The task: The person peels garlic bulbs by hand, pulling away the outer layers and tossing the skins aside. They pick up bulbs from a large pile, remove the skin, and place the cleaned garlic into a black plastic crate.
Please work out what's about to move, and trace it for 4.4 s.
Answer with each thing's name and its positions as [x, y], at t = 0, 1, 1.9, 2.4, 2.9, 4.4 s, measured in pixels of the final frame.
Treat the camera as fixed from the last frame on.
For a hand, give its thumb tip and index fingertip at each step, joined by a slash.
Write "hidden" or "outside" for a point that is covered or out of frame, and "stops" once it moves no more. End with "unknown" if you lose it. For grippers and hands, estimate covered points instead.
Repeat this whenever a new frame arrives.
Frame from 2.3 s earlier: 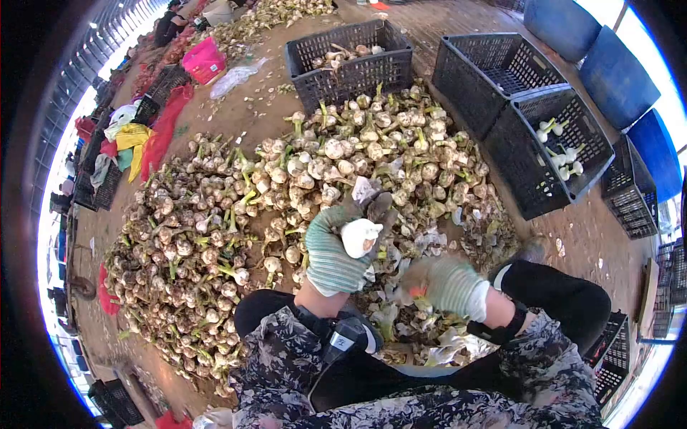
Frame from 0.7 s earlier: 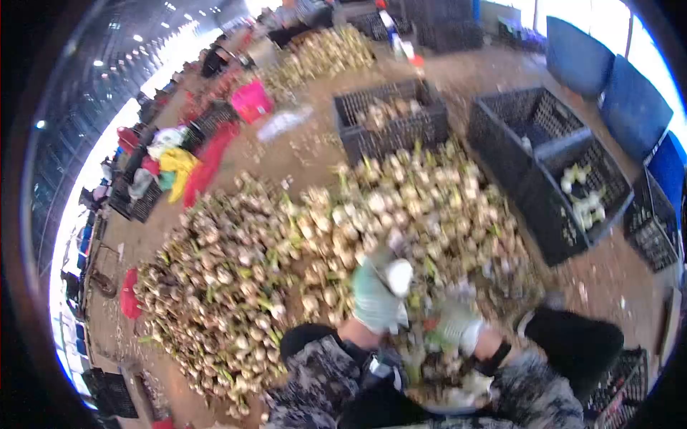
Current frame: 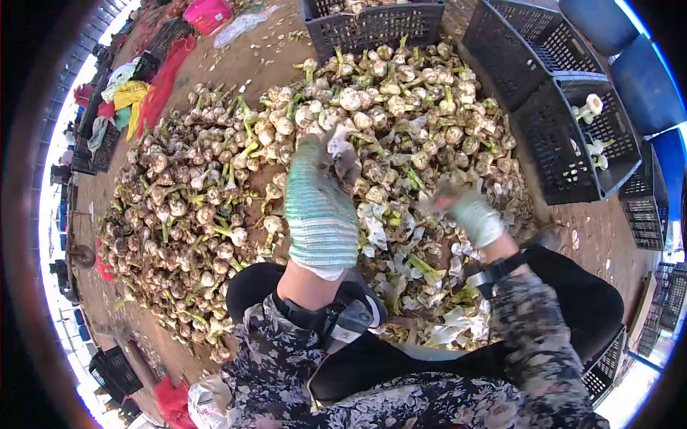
small red-handled knife: [441, 202] [481, 201] [472, 216] [520, 207] hidden [514, 224]
garlic bulb with green stem: hidden [428, 190] [434, 189] [454, 192] [455, 233] [465, 215]
left hand: [307, 142]/[325, 140] [445, 222]/[411, 150] [409, 171]/[421, 166] [441, 200]/[429, 155] [462, 277]/[466, 197] [471, 246]/[451, 161]
right hand: [442, 197]/[448, 179] [454, 201]/[450, 169] [458, 207]/[460, 179] [511, 216]/[500, 177] [483, 245]/[477, 227] [522, 210]/[486, 193]

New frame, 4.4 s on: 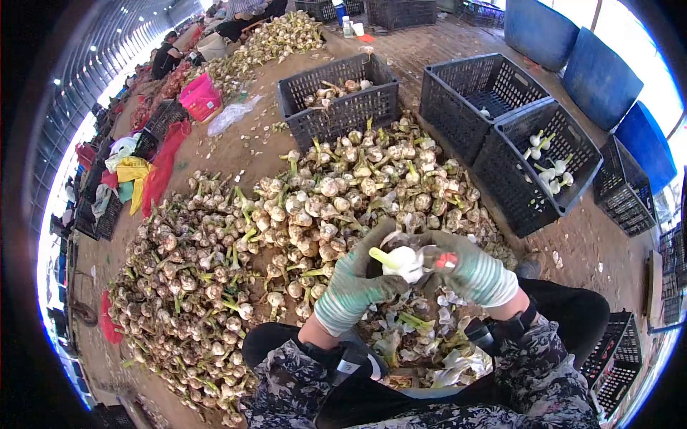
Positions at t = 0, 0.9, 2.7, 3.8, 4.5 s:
small red-handled knife: [443, 261] [452, 262] hidden [430, 257] [417, 261]
garlic bulb with green stem: hidden hidden [354, 256] [390, 251] [378, 253]
left hand: [406, 281]/[392, 228] [410, 280]/[389, 229] [292, 238]/[296, 230] [401, 272]/[371, 231] [379, 267]/[375, 235]
right hand: [440, 249]/[422, 245] [431, 253]/[428, 232] [358, 256]/[355, 249] [410, 249]/[408, 240] [409, 260]/[403, 241]

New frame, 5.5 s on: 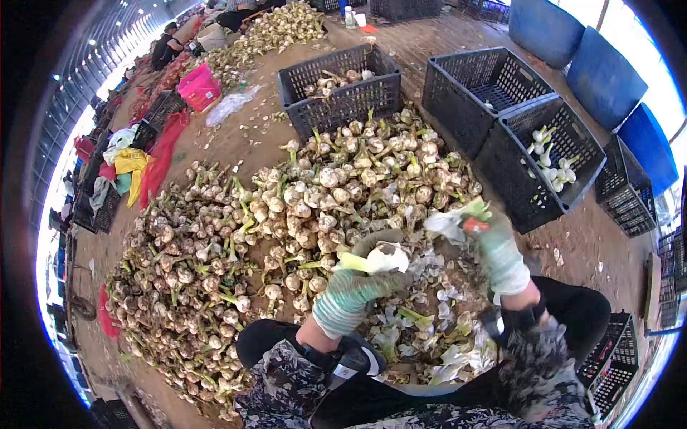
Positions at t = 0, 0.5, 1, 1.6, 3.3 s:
small red-handled knife: [474, 225] [444, 266] [440, 277] [438, 274] [416, 257]
garlic bulb with green stem: [385, 261] [412, 269] [406, 263] [377, 267] [526, 140]
left hand: [403, 283]/[396, 241] [421, 291]/[413, 248] [412, 282]/[399, 241] [360, 245]/[357, 212] [306, 221]/[318, 220]
right hand: [460, 224]/[457, 215] [425, 262]/[427, 256] [429, 281]/[429, 255] [443, 281]/[443, 273] [406, 258]/[407, 245]

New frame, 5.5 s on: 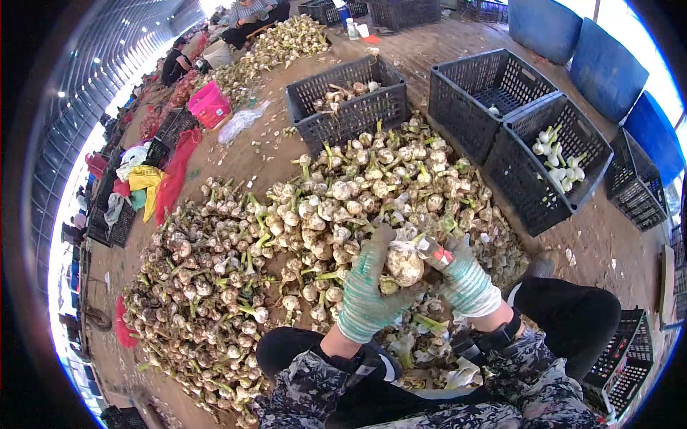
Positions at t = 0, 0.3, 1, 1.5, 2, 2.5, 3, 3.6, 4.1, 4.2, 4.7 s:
small red-handled knife: [440, 254] [449, 261] [459, 264] [467, 252] [453, 273] [450, 273] [453, 263] [448, 275] [458, 296] [469, 282] [452, 283]
large garlic bulb with thick stem: [405, 264] [405, 264] [396, 271] [411, 275] [414, 275] [412, 268] [419, 273] [400, 268] [404, 283] [410, 288] [391, 275]
left hand: [420, 283]/[388, 231] [421, 285]/[386, 231] [378, 251]/[398, 241] [426, 295]/[412, 245] [429, 303]/[413, 241] [425, 295]/[413, 246] [423, 299]/[414, 249] [383, 246]/[391, 234] [396, 255]/[408, 245] [404, 261]/[413, 247] [369, 247]/[385, 237]
right hand: [419, 263]/[424, 244] [428, 267]/[426, 252] [443, 265]/[435, 247] [459, 248]/[459, 240] [438, 275]/[435, 252] [434, 264]/[435, 246] [443, 265]/[448, 252] [426, 272]/[427, 248] [442, 304]/[439, 274] [443, 298]/[436, 267] [445, 291]/[461, 282]

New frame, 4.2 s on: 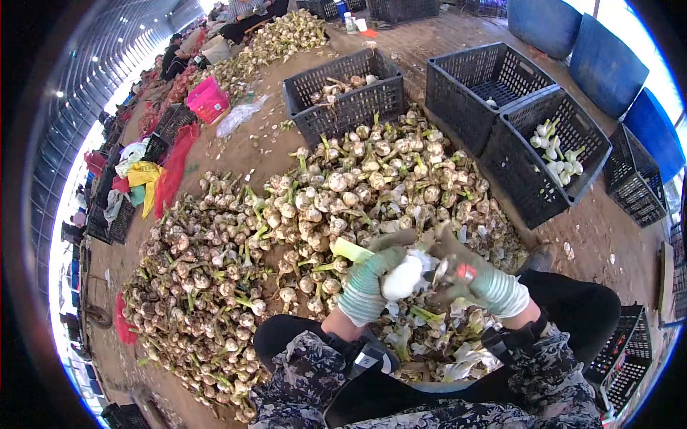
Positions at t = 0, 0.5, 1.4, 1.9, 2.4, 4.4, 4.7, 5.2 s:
small red-handled knife: [464, 271] [448, 274] [424, 273] [415, 296] [408, 243] [428, 205] [418, 283] [413, 279]
large garlic bulb with thick stem: [403, 277] [384, 263] [384, 265] [390, 259] [441, 103] hidden hidden hidden
garlic bulb with green stem: hidden hidden hidden hidden hidden [459, 97] [471, 98] [491, 101]
left hand: [396, 248]/[406, 235] [362, 234]/[378, 225] [372, 236]/[389, 234] [369, 227]/[386, 227] [315, 225]/[322, 221] [293, 250]/[320, 240] [317, 260]/[331, 249] [368, 281]/[371, 261]
right hand: [437, 287]/[430, 256] [440, 281]/[456, 273] [408, 271]/[407, 221] [396, 295]/[405, 229] [401, 239]/[403, 229] [428, 200]/[426, 184] [417, 284]/[424, 261] [387, 295]/[359, 238]

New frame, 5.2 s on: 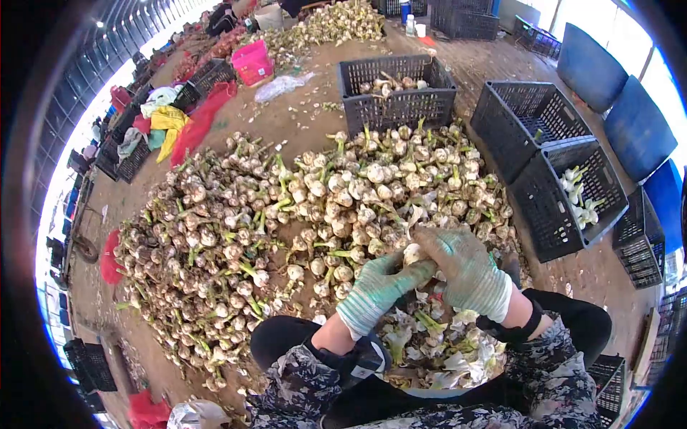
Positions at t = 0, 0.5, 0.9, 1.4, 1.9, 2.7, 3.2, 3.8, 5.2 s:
small red-handled knife: [437, 281] [450, 265] [459, 273] [459, 273] [474, 280] [487, 266] [493, 265] [451, 290] [446, 304]
round garlic bulb with short stem: [415, 255] [416, 261] [418, 260] [427, 256] [437, 267] [444, 281] [449, 271] [423, 273] [409, 265]
left hand: [423, 269]/[422, 252] [438, 284]/[406, 236] [438, 282]/[406, 236] [426, 251]/[418, 237] [456, 284]/[436, 245] [456, 302]/[445, 260] [454, 291]/[441, 246] [405, 242]/[419, 241] [397, 239]/[413, 228]
right hand: [429, 288]/[423, 226] [434, 260]/[430, 242] [444, 261]/[438, 244] [446, 269]/[450, 249] [469, 275]/[465, 260] [471, 271]/[463, 265] [469, 266]/[468, 247] [439, 280]/[447, 256] [450, 306]/[445, 291]

